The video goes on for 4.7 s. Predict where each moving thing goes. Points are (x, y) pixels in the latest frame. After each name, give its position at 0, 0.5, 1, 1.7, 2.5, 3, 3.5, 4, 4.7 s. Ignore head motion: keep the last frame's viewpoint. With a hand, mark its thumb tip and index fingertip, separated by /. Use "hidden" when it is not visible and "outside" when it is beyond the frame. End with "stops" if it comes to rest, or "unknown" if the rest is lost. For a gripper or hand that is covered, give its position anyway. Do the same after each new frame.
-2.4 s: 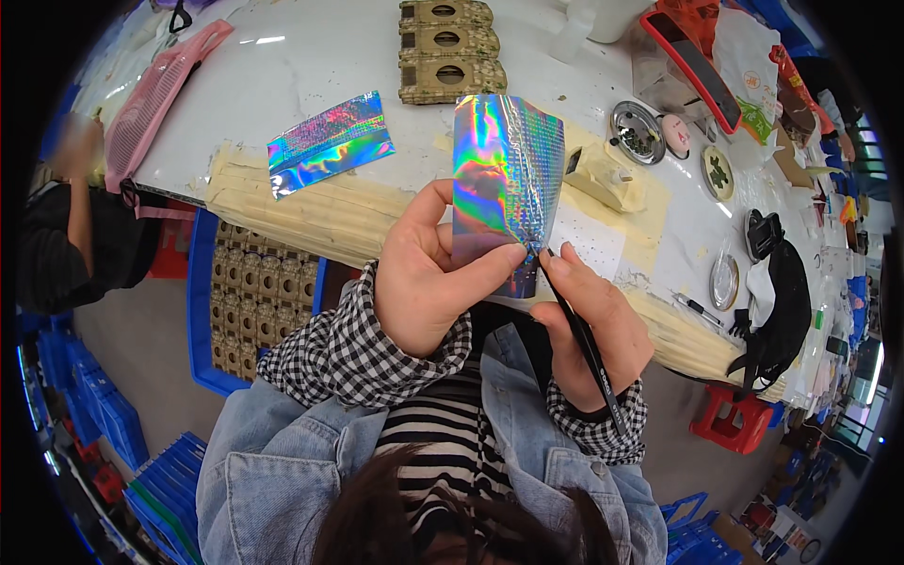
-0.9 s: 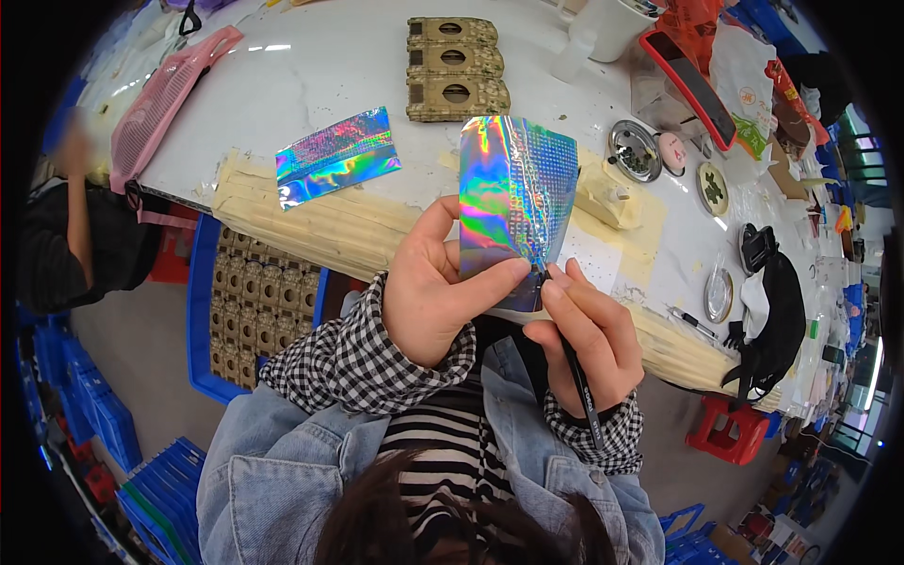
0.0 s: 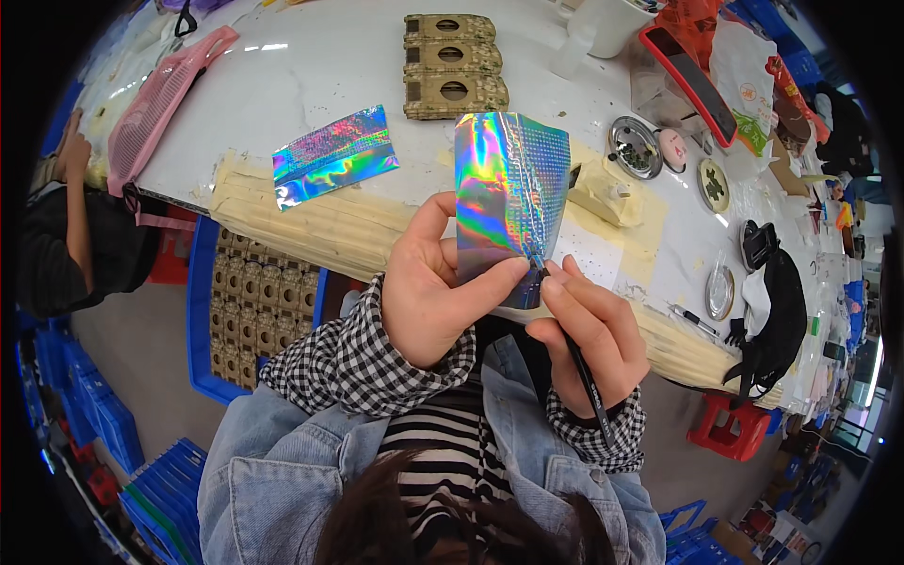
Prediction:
large holographic sticker sheet: (508, 201) (508, 201) (509, 202) (511, 202) (515, 204) (464, 173) (450, 167) (466, 179) (529, 214)
black tweezers: (579, 359) (579, 360) (580, 355) (567, 365) (574, 360) (621, 332) (591, 325) (605, 326) (589, 363)
right hand: (523, 327)/(544, 285) (523, 327)/(543, 284) (522, 323)/(543, 279) (515, 329)/(536, 289) (522, 330)/(543, 290) (585, 306)/(604, 280) (569, 294)/(582, 273) (579, 289)/(591, 272) (529, 336)/(561, 295)

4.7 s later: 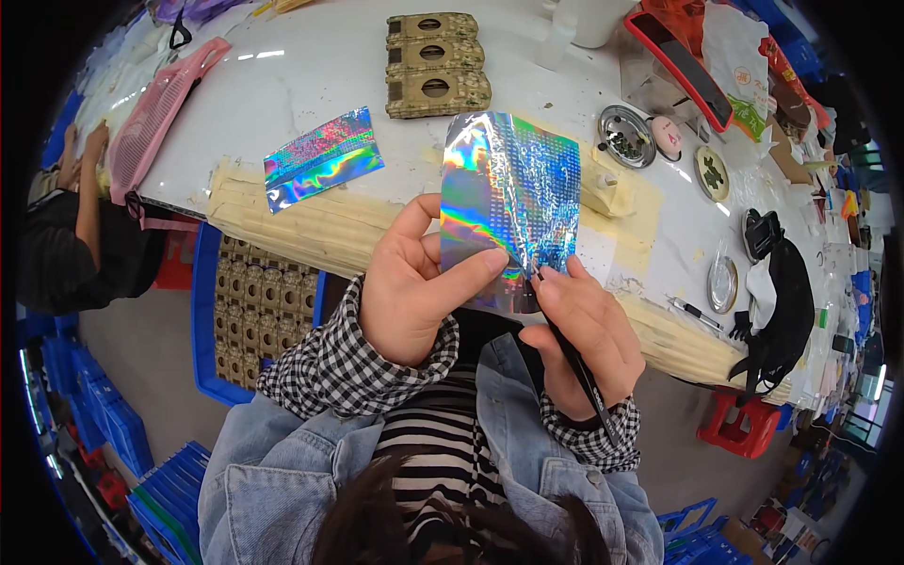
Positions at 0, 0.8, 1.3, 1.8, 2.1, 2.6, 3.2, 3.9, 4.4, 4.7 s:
large holographic sticker sheet: (510, 206) (497, 197) (518, 209) (546, 229) (542, 228) (525, 214) (522, 209) (512, 204) (507, 200) (505, 201)
black tweezers: (575, 359) (576, 350) (640, 329) (630, 327) (625, 332) (618, 365) (565, 374) (567, 373) (571, 369) (574, 369)
left hand: (494, 257)/(475, 204) (495, 261)/(476, 205) (498, 261)/(486, 198) (524, 290)/(514, 218) (526, 286)/(514, 220) (519, 265)/(503, 204) (520, 276)/(501, 205) stops
right hand: (514, 332)/(541, 287) (523, 320)/(546, 276) (630, 300)/(625, 290) (573, 290)/(617, 296) (567, 293)/(611, 296) (561, 416)/(629, 311) (505, 342)/(541, 315) (504, 337)/(538, 313) (509, 326)/(538, 308) (510, 327)/(539, 309)

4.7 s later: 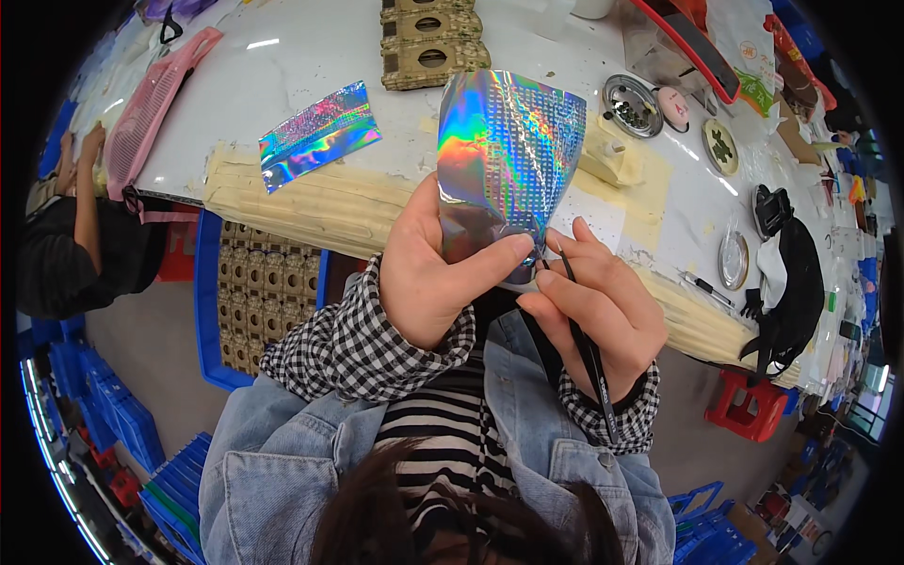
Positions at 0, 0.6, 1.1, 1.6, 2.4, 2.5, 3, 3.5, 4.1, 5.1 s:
large holographic sticker sheet: (508, 167) (517, 175) (517, 177) (516, 177) (510, 177) (510, 176) (514, 179) (458, 145) (459, 149) (505, 169)
black tweezers: (585, 343) (584, 344) (594, 345) (589, 345) (595, 342) (596, 342) (614, 339) (604, 346) (576, 330) (590, 339)
left hand: (522, 244)/(505, 176) (521, 238)/(506, 180) (518, 229)/(501, 177) (518, 232)/(504, 177) (519, 232)/(508, 178) (520, 233)/(509, 179) (516, 229)/(507, 173) (443, 188)/(438, 136) (440, 190)/(436, 138) (509, 229)/(490, 174)
right hand: (517, 299)/(547, 279) (512, 314)/(549, 278) (537, 299)/(554, 261) (535, 294)/(544, 261) (538, 291)/(549, 261) (538, 291)/(548, 257) (551, 287)/(566, 255) (578, 293)/(586, 277) (561, 280)/(560, 261) (530, 315)/(560, 263)

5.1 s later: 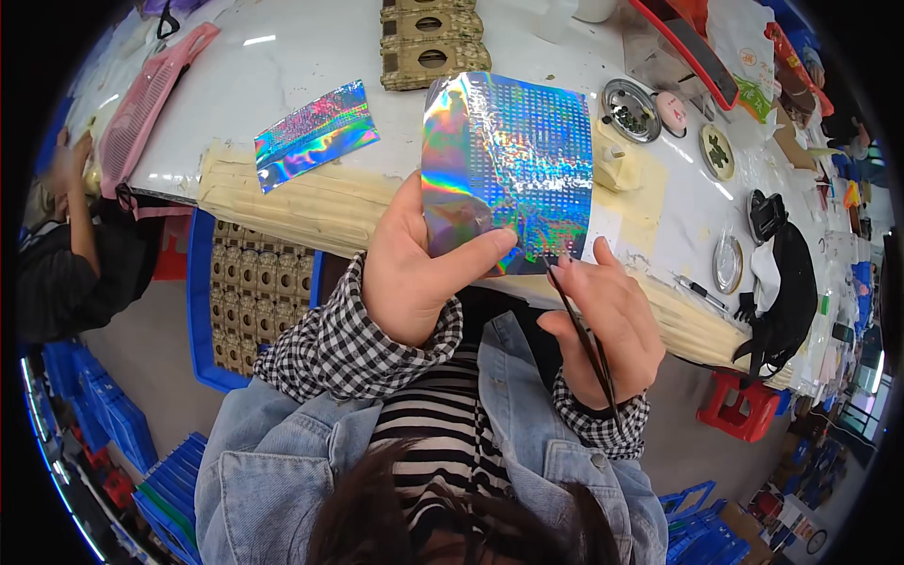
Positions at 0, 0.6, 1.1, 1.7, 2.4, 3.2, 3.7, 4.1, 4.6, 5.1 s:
large holographic sticker sheet: (506, 174) (515, 180) (510, 177) (505, 187) (502, 187) (504, 188) (499, 177) (473, 155) (457, 153) (466, 160)
black tweezers: (589, 345) (594, 350) (592, 347) (572, 358) (573, 357) (591, 350) (616, 335) (613, 329) (563, 328) (594, 328)
left hand: (508, 234)/(489, 178) (515, 254)/(501, 191) (516, 250)/(493, 176) (517, 245)/(500, 183) (517, 243)/(500, 186) (517, 243)/(503, 186) (501, 229)/(482, 175) (471, 207)/(456, 157) (452, 202)/(432, 152) (464, 215)/(442, 161)
right hand: (528, 321)/(560, 270) (535, 310)/(557, 275) (536, 303)/(554, 268) (525, 308)/(537, 278) (527, 306)/(538, 276) (537, 304)/(549, 274) (572, 296)/(588, 268) (576, 290)/(587, 267) (543, 288)/(550, 268) (567, 290)/(574, 269)

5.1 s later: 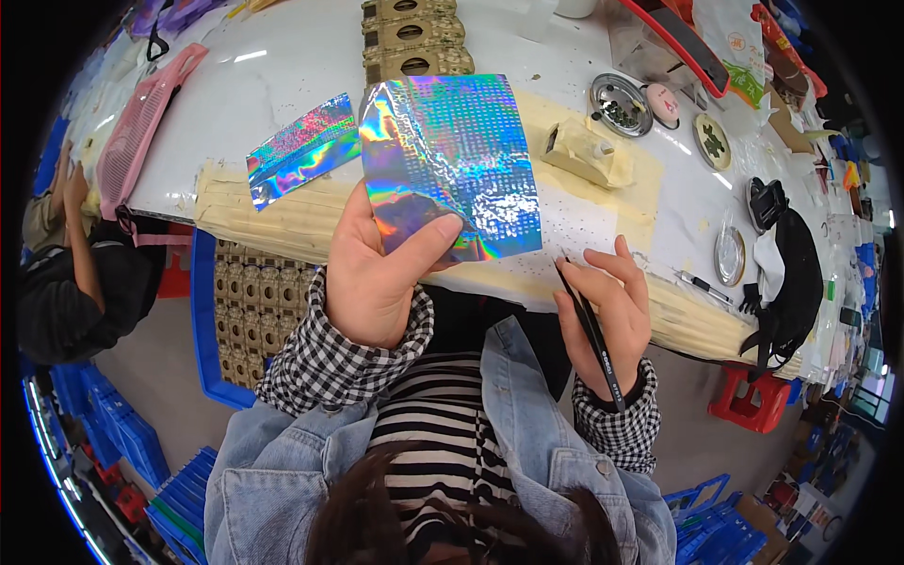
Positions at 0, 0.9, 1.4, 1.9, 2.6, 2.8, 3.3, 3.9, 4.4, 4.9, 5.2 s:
large holographic sticker sheet: (451, 167) (496, 189) (509, 193) (510, 192) (505, 191) (503, 192) (499, 194) (491, 194) stops
black tweezers: (592, 329) (577, 359) (581, 362) (578, 359) (580, 357) (580, 356) (580, 358) (568, 363) (552, 368) (553, 367) (561, 366)
left hand: (451, 223)/(427, 170) (506, 265)/(491, 193) (507, 270)/(502, 202) (505, 265)/(501, 201) (503, 265)/(498, 205) (509, 263)/(499, 202) (510, 263)/(501, 208) (504, 260)/(500, 209) (502, 255)/(505, 212) stops
right hand: (563, 291)/(568, 270) (523, 318)/(541, 287) (524, 324)/(547, 296) (524, 320)/(543, 292) (524, 315)/(542, 286) (524, 314)/(542, 284) (522, 315)/(543, 283) (517, 314)/(539, 284) (511, 321)/(516, 295) (511, 319)/(518, 290) (516, 318)/(524, 289)

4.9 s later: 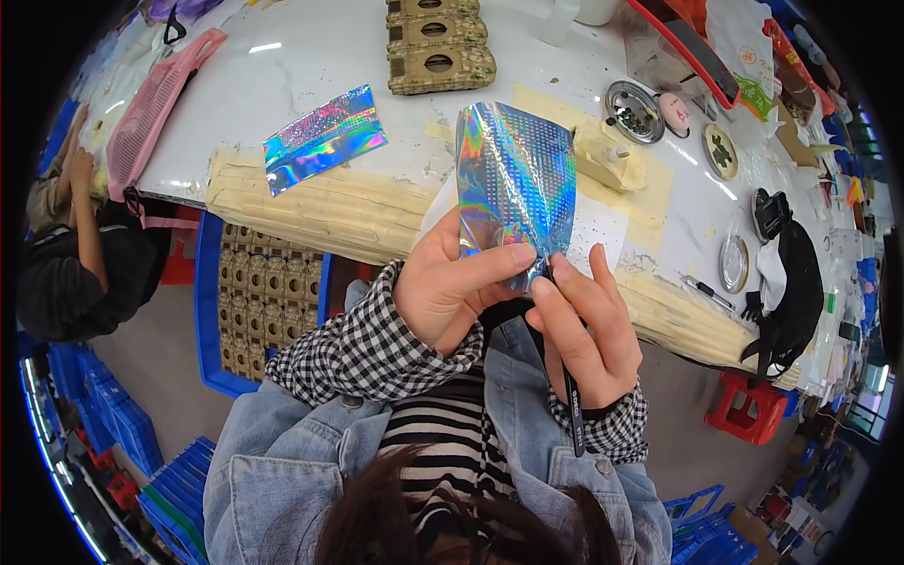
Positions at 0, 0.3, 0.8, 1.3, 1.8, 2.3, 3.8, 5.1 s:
large holographic sticker sheet: (516, 194) (514, 194) (490, 169) (463, 153) (472, 163) (479, 178) (501, 205) (501, 199)
black tweezers: (566, 360) (575, 360) (646, 324) (609, 309) (636, 316) (611, 314) (604, 366) (586, 369)
left hand: (520, 250)/(522, 209) (517, 249)/(523, 207) (482, 223)/(485, 182) (439, 206)/(448, 162) (453, 214)/(458, 170) (463, 226)/(467, 184) (498, 276)/(498, 223) (519, 279)/(518, 240)
right hand: (526, 313)/(536, 283) (531, 312)/(542, 282) (614, 281)/(620, 262) (587, 272)/(595, 257) (605, 276)/(615, 265) (596, 273)/(605, 266) (565, 388)/(631, 283) (544, 319)/(564, 300)

